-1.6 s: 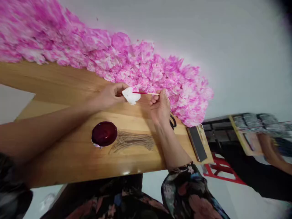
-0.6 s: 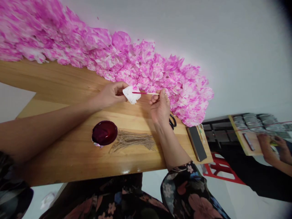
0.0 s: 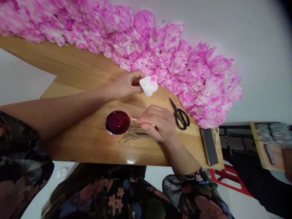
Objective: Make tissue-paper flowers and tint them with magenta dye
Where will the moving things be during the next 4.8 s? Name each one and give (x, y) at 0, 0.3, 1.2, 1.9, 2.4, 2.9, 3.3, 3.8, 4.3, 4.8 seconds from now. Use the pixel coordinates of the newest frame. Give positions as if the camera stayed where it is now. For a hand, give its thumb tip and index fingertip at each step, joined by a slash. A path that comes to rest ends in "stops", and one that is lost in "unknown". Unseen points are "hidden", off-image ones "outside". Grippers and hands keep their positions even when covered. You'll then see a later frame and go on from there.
thin wooden dye stick with magenta tip: (139, 121) (141, 113) (167, 89) (161, 87) (163, 87) (161, 88) (165, 88) (163, 89) (164, 90) (165, 90)
right hand: (137, 127)/(135, 126) (160, 98)/(154, 108) (191, 74)/(178, 89) (184, 77)/(173, 88) (187, 75)/(176, 88) (185, 77)/(173, 89) (191, 77)/(176, 89) (189, 77)/(175, 89) (193, 74)/(178, 90) (192, 76)/(177, 90)

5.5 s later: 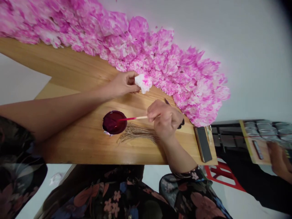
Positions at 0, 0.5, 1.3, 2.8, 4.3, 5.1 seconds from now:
white and pink tissue-paper flower: (144, 83) (144, 83) (143, 82) (143, 83) (141, 90) (145, 87)
thin wooden dye stick with magenta tip: (136, 118) (137, 113) (161, 91) (160, 91) (160, 88) (132, 116)
left hand: (141, 90)/(140, 82) (142, 91)/(140, 83) (141, 90)/(139, 83) (142, 90)/(140, 83) (147, 93)/(140, 87) (141, 93)/(140, 85)
right hand: (166, 107)/(149, 115) (162, 94)/(150, 108) (189, 81)/(173, 91) (185, 79)/(170, 92) (176, 77)/(167, 89) (149, 110)/(138, 115)

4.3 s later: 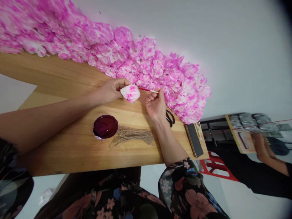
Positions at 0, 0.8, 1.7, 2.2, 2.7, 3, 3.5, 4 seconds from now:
thin wooden dye stick with magenta tip: (149, 90) (122, 118) (143, 105) (152, 92) (147, 91) (150, 91) (147, 92) (148, 92)
left hand: (136, 96)/(129, 91) (131, 96)/(129, 88) (132, 95)/(127, 87) (133, 99)/(127, 92) (132, 100)/(127, 93) (132, 99)/(127, 93) (133, 99)/(127, 92) (133, 97)/(126, 90)
right hand: (162, 80)/(155, 91) (137, 111)/(127, 118) (160, 86)/(154, 102) (167, 77)/(160, 91) (165, 78)/(157, 91) (168, 78)/(160, 92) (163, 79)/(157, 92) (163, 78)/(157, 91)

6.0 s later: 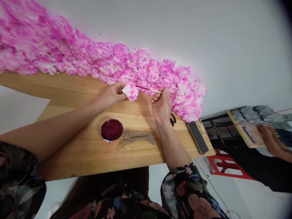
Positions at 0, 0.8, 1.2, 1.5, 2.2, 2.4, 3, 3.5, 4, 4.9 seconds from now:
thin wooden dye stick with magenta tip: (149, 89) (145, 90) (149, 90) (148, 91) (132, 122) (127, 126) (133, 119) (147, 92) (144, 92) (144, 93)
right hand: (165, 83)/(160, 90) (158, 85)/(155, 91) (167, 82)/(160, 91) (165, 83)/(158, 91) (157, 106)/(144, 117) (123, 130)/(125, 136) (148, 101)/(139, 114) (166, 83)/(157, 93) (160, 85)/(154, 92) (161, 83)/(154, 93)

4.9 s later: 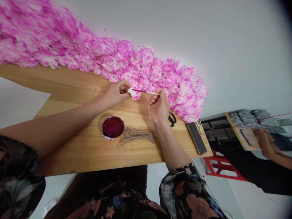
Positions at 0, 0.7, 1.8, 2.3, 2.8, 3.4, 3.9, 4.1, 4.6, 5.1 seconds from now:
thin wooden dye stick with magenta tip: (146, 92) (147, 92) (147, 93) (149, 93) (151, 100) (132, 119) (136, 115) (143, 108) (151, 94) (155, 92)
right hand: (164, 82)/(156, 92) (165, 82)/(157, 92) (164, 82)/(157, 92) (169, 82)/(159, 93) (179, 86)/(161, 98) (147, 102)/(142, 114) (149, 97)/(145, 109) (161, 86)/(152, 102) (172, 81)/(160, 93) (176, 81)/(165, 92)

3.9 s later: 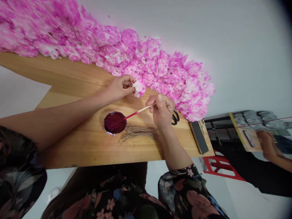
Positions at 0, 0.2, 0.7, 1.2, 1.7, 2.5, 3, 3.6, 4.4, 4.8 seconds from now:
thin wooden dye stick with magenta tip: (139, 111) (146, 104) (155, 90) (159, 88) (158, 87) (159, 89) (158, 88) (155, 88) (157, 88) (159, 90)
left hand: (134, 90)/(134, 85) (134, 90)/(133, 85) (135, 91)/(133, 86) (135, 91)/(133, 86) (134, 91)/(132, 86) (137, 91)/(132, 84) (138, 90)/(132, 84) (139, 94)/(132, 86) (139, 95)/(133, 88) (140, 92)/(132, 86)
right hand: (154, 93)/(148, 105) (167, 81)/(156, 98) (179, 76)/(165, 89) (182, 76)/(169, 88) (181, 77)/(167, 87) (181, 78)/(169, 89) (180, 76)/(168, 88) (175, 77)/(167, 88) (179, 77)/(168, 88) (181, 76)/(170, 89)

